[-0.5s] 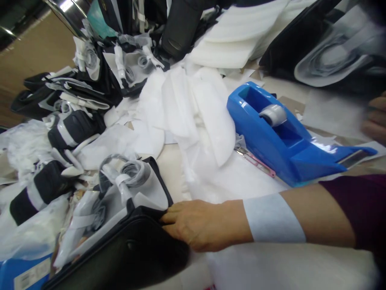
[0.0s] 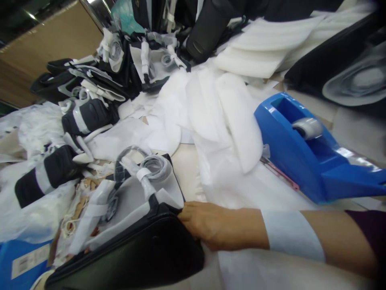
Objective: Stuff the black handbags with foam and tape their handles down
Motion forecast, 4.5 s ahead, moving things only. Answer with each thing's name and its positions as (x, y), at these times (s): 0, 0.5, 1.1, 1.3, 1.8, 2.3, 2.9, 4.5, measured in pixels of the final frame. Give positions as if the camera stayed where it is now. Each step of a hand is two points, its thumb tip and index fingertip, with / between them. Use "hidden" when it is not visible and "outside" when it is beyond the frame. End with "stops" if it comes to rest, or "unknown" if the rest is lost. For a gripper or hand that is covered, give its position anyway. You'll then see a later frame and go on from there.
black handbag with wrapped handles: (130, 238) (126, 261) (106, 284) (107, 276) (125, 258) (139, 246) (146, 236) (148, 216)
right hand: (190, 238)/(190, 246) (140, 254)/(143, 195) (136, 256)/(146, 192) (136, 250)/(145, 196) (144, 229)/(156, 196) (157, 211)/(167, 199) (158, 211)/(167, 198) (157, 181)/(148, 161)

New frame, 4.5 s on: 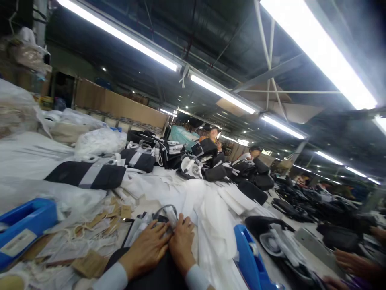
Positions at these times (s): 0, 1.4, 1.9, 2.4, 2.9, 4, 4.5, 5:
black handbag with wrapped handles: (158, 264) (153, 289) outside (154, 285) (146, 287) (153, 280) (149, 280) (157, 273)
left hand: (168, 248)/(174, 238) (170, 251)/(168, 246) (170, 250)/(167, 248) (168, 246)/(167, 247) (159, 226)/(167, 221) (168, 220)/(165, 217) (171, 217)/(166, 217) (167, 214)/(168, 213)
right hand: (182, 235)/(180, 218) (173, 234)/(178, 234) (176, 228)/(177, 231) (181, 231)/(178, 225) (160, 251)/(155, 247) (157, 251)/(155, 249) (155, 254)/(153, 251) (173, 201)/(173, 203)

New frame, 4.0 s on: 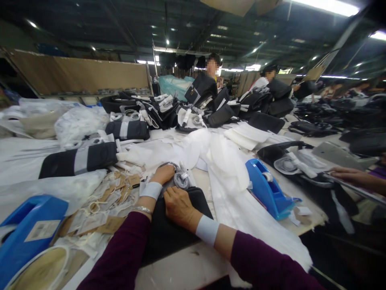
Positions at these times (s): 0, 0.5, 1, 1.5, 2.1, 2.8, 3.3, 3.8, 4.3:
black handbag with wrapped handles: (174, 219) (170, 220) (177, 213) (178, 212) (176, 210) (175, 208) (173, 210) (177, 213) (175, 215)
left hand: (175, 174)/(172, 173) (176, 171)/(173, 172) (172, 171)/(173, 170) (170, 172)/(174, 170) (172, 173)/(174, 171) (169, 165)/(169, 165) (171, 168)/(177, 166) (170, 170)/(174, 167) (168, 170)/(173, 171)
right hand: (167, 203)/(166, 201) (167, 205)/(164, 204) (173, 159)/(175, 160) (185, 169)/(175, 171) (181, 167)/(177, 167) (173, 163)/(170, 163) (154, 168)/(148, 171) (144, 165)/(127, 171) (158, 206)/(151, 209)

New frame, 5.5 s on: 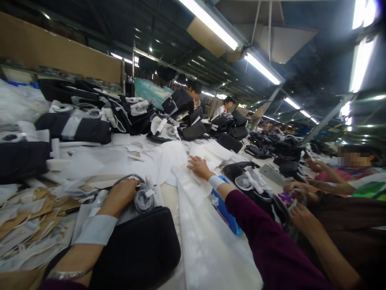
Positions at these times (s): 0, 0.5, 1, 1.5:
black handbag with wrapped handles: (124, 242) (126, 242) (125, 249) (126, 250)
right hand: (189, 167)/(188, 163) (183, 182)/(187, 178) (191, 177)/(189, 178) (187, 172)/(186, 172)

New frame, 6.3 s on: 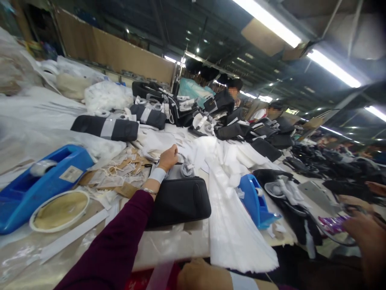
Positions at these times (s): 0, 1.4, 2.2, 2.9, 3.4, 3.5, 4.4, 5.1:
translucent white wrapping strip: (160, 275) (174, 160) (174, 172) (176, 185) (175, 200) (175, 200) (177, 205) (175, 204)
left hand: (175, 156)/(178, 152) (166, 153)/(170, 151) (178, 155)/(178, 158) (181, 163)/(182, 164) (180, 163)/(182, 164) (181, 162)/(183, 162) (179, 190)/(184, 181) (182, 189)/(187, 173)
right hand: outside (181, 164)/(177, 158) (179, 174)/(172, 170) (176, 189)/(174, 195) (174, 211)/(173, 215) (175, 211)/(171, 214) (206, 179)/(209, 168) (202, 181)/(202, 168)

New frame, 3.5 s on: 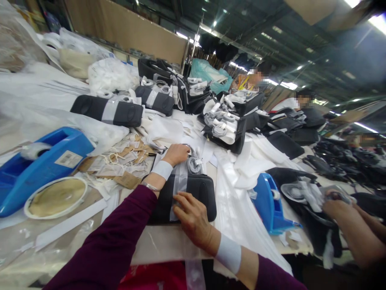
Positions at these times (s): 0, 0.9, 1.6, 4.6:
left hand: (187, 153)/(189, 154) (183, 185)/(189, 175) (187, 184)/(193, 167) unknown
right hand: (176, 210)/(173, 212) (215, 176)/(219, 163) (210, 178)/(210, 162) unknown

